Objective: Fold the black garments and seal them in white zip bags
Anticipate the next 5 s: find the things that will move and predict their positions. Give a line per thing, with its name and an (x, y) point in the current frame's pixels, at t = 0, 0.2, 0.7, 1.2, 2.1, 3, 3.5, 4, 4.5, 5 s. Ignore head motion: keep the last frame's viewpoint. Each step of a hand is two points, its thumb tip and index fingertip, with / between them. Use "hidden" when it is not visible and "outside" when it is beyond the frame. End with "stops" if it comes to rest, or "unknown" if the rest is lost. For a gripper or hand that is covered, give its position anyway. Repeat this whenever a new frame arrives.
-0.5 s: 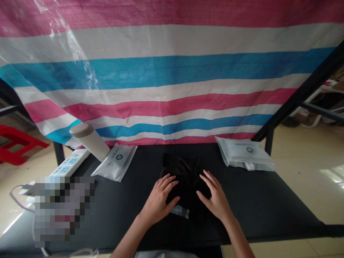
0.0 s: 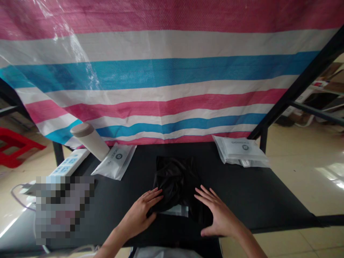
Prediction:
black garment: (178, 183) (177, 184) (176, 176) (176, 175) (175, 178) (177, 186) (176, 193) (173, 184) (175, 182) (174, 173)
white zip bag: (176, 210) (176, 210) (176, 210) (176, 210) (176, 210) (176, 210) (180, 207) (179, 200) (174, 199) (174, 199)
left hand: (151, 213)/(165, 198) (155, 203)/(162, 197) (158, 171)/(156, 171) (157, 173)/(158, 169) (155, 179)/(156, 166) (155, 183)/(154, 189) (152, 219)/(162, 210) (166, 216)/(173, 204) (177, 209)/(175, 185) (174, 181)/(168, 170)
right hand: (204, 234)/(194, 196) (204, 213)/(196, 202) (197, 173)/(198, 177) (194, 176)/(194, 163) (192, 176)/(192, 166) (200, 181)/(198, 186) (204, 178)/(195, 179) (189, 190)/(180, 179) (179, 201)/(179, 195) (177, 197)/(173, 184)

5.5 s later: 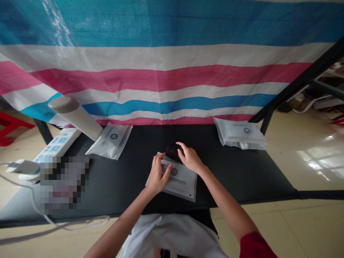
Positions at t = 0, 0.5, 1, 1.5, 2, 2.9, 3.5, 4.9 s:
black garment: (174, 152) (176, 150) (178, 152) (186, 154) (179, 168) (174, 169) (173, 169) hidden
white zip bag: (174, 177) (173, 177) (170, 179) (143, 157) (155, 158) (153, 160) (159, 154) (157, 171)
left hand: (170, 165)/(166, 155) (178, 170)/(176, 154) (173, 176)/(174, 160) (167, 169)/(162, 158) (160, 171)/(161, 168) (158, 172)/(159, 175) (162, 166)/(163, 166) (171, 174)/(172, 177)
right hand: (179, 151)/(175, 144) (180, 147)/(180, 143) (180, 153)/(182, 148) (189, 159)/(191, 149) (182, 175)/(180, 164) (177, 176)/(173, 162) (175, 174)/(169, 167) (165, 161)/(165, 164)

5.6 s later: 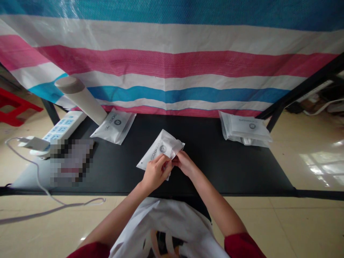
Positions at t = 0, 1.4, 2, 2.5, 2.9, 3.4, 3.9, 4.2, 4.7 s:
white zip bag: (161, 153) (166, 153) (165, 154) (164, 152) (175, 172) (224, 167) (265, 173) (266, 170) (264, 169)
white zip bag: (114, 127) (114, 127) (114, 127) (114, 127) (114, 127) (114, 127) (115, 126) (138, 141) (169, 161)
left hand: (170, 162)/(170, 165) (174, 157)/(173, 142) (178, 161)/(175, 146) (175, 170)/(178, 170) (184, 194)/(191, 195) (161, 153)/(162, 150) (127, 124)/(118, 116) (146, 140)/(141, 131) (182, 141)/(177, 136)
right hand: (170, 149)/(168, 154) (167, 150)/(165, 147) (185, 157)/(183, 155) (178, 168)/(183, 166) (190, 152)/(196, 153) (251, 169)/(256, 171) (283, 158)/(285, 157) (276, 146)/(279, 139) (195, 145)/(196, 148)

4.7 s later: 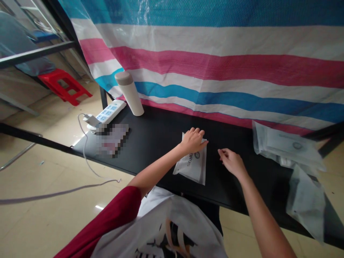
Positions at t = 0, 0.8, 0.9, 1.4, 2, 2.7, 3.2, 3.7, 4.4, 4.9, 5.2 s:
white zip bag: (192, 159) (193, 163) (194, 158) (198, 152) (198, 153) (198, 154) stops
black garment: hidden hidden hidden hidden hidden (226, 157) (197, 149) (196, 150) (199, 139) (202, 147) (188, 141)
left hand: (207, 143)/(202, 137) (208, 142)/(209, 142) (207, 139)/(208, 139) (210, 136)/(208, 132) (201, 159)/(197, 139) (204, 163)/(203, 148) (191, 153)/(184, 132) unknown
right hand: (219, 151)/(220, 154) (210, 144)/(209, 150) (208, 148)/(208, 156) (210, 174)/(209, 171) (201, 153)/(201, 153) (235, 155)/(233, 155) (216, 150)/(212, 143) (214, 152)/(219, 148) (222, 143)/(223, 141) (232, 151)/(226, 151) (211, 160)/(213, 152)

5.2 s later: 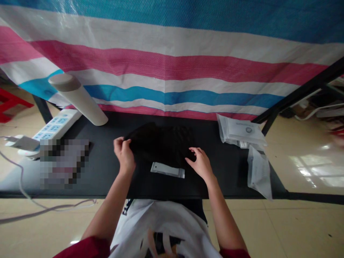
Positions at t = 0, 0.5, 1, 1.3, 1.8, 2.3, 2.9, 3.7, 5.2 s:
white zip bag: (168, 170) (168, 170) (170, 167) (171, 166) (173, 164) (174, 169) (175, 175) stops
black garment: (161, 145) (161, 150) (160, 150) (161, 150) (157, 147) (163, 150) stops
left hand: (131, 141)/(130, 142) (167, 171)/(169, 162) (184, 166)/(185, 163) (191, 181)/(187, 155) (165, 146)/(172, 141) (192, 179)/(197, 166) (174, 172)/(175, 159) (160, 158)/(156, 143) (125, 183)/(120, 165)
right hand: (187, 158)/(188, 150) (193, 153)/(195, 147) (193, 155)/(193, 148) (190, 157)/(194, 158) (179, 164)/(179, 158) (191, 162)/(187, 151) (203, 156)/(195, 157) (181, 164)/(186, 149) (214, 189)/(218, 176)

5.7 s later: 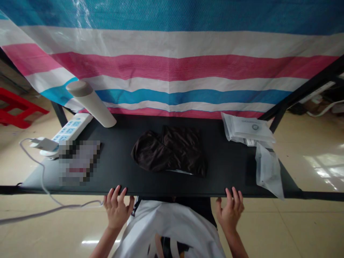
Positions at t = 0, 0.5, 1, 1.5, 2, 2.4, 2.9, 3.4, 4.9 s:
white zip bag: (181, 171) (181, 171) (181, 171) (181, 171) (181, 171) (181, 171) (181, 171) (181, 171) (179, 156)
black garment: (170, 150) (170, 150) (170, 150) (171, 150) (183, 150) (180, 149) (179, 143) (177, 143) (173, 149)
left hand: (131, 197)/(126, 188) (134, 192)/(125, 193) (133, 197)/(127, 190) (136, 151)/(131, 151) (173, 152)/(173, 144) (153, 170)/(166, 163) (159, 146)/(156, 151) (161, 144)/(159, 140) (158, 182)/(167, 167)
right hand: (219, 198)/(227, 188) (215, 192)/(225, 193) (220, 196)/(226, 192) (218, 192)/(225, 189) (207, 183)/(206, 176) (204, 176)/(198, 164) (204, 147)/(203, 146) (193, 143)/(197, 134) (203, 142)/(197, 137)

